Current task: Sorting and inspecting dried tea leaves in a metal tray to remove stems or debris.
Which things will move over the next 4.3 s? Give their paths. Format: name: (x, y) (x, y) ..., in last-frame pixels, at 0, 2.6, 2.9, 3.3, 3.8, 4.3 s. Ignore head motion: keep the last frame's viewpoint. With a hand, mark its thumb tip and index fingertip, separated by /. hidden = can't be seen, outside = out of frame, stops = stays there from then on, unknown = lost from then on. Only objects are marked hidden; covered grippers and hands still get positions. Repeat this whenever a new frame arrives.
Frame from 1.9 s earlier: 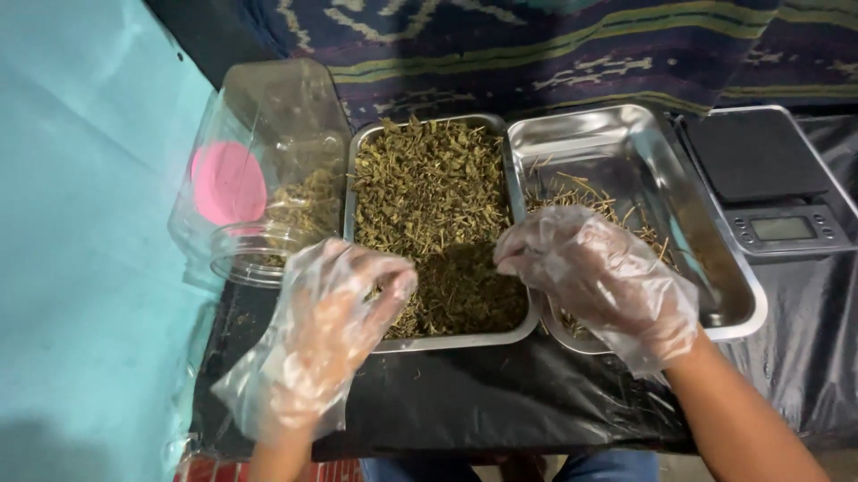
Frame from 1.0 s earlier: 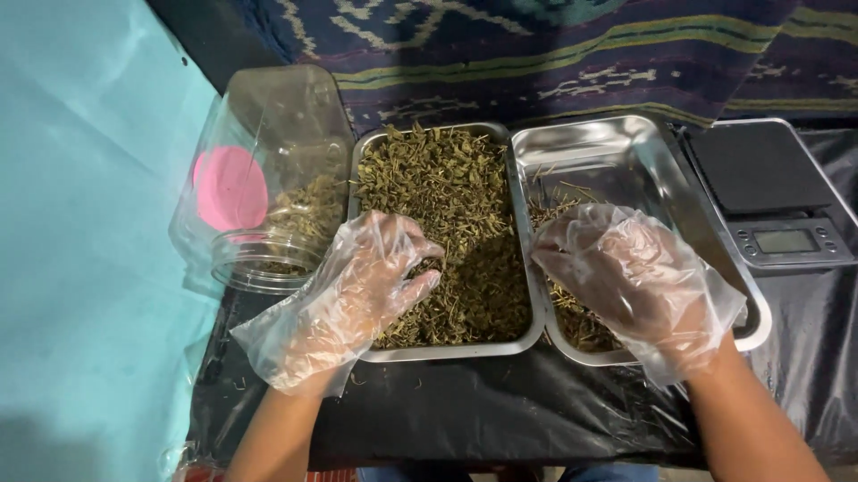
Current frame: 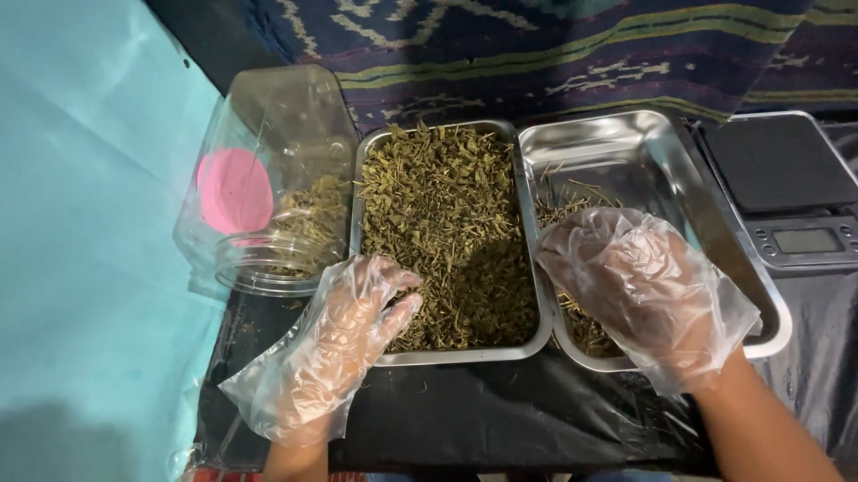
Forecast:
left hand: (375, 312)/(370, 273) (390, 309)/(392, 303) (394, 297)/(393, 290) (404, 302)/(400, 291) (404, 310)/(396, 302) (402, 306)/(406, 304)
right hand: (644, 226)/(582, 217) (619, 238)/(581, 222) (610, 245)/(574, 228) (573, 271)/(534, 254) (535, 275)/(510, 251) (543, 275)/(512, 268)

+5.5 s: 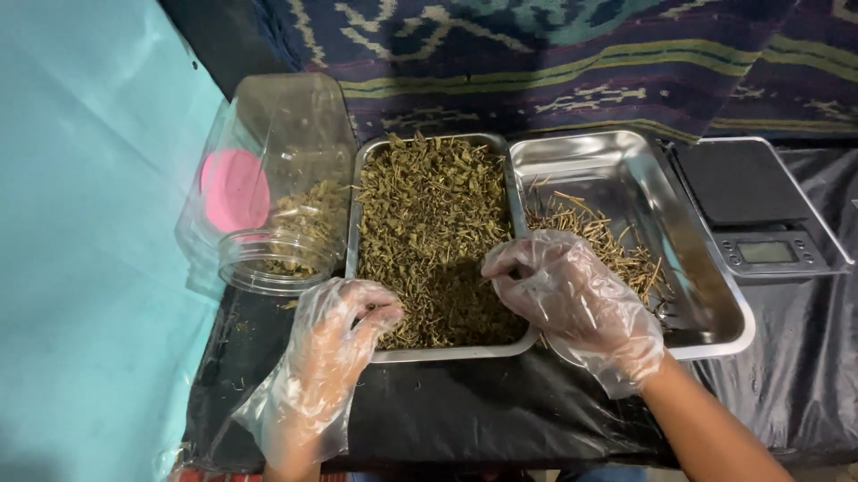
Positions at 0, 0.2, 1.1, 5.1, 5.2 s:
left hand: (399, 311)/(391, 304) (361, 322)/(356, 308) (409, 266)/(428, 257) (429, 290)/(432, 291) (440, 293)/(444, 291)
right hand: (503, 275)/(487, 277) (528, 274)/(525, 267) (516, 287)/(493, 274) (524, 255)/(477, 288) (516, 269)/(467, 285)

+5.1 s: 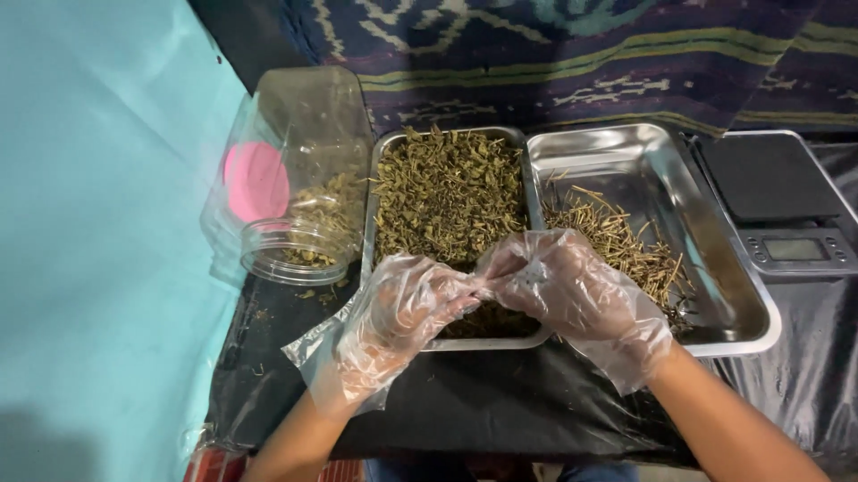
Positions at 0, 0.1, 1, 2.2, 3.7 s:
left hand: (440, 283)/(443, 284) (451, 286)/(454, 284) (308, 315)/(327, 288) (413, 238)/(425, 252) (484, 266)/(484, 256)
right hand: (535, 247)/(487, 281) (527, 261)/(478, 278) (565, 238)/(510, 241) (552, 242)/(525, 222) (606, 173)/(514, 238)

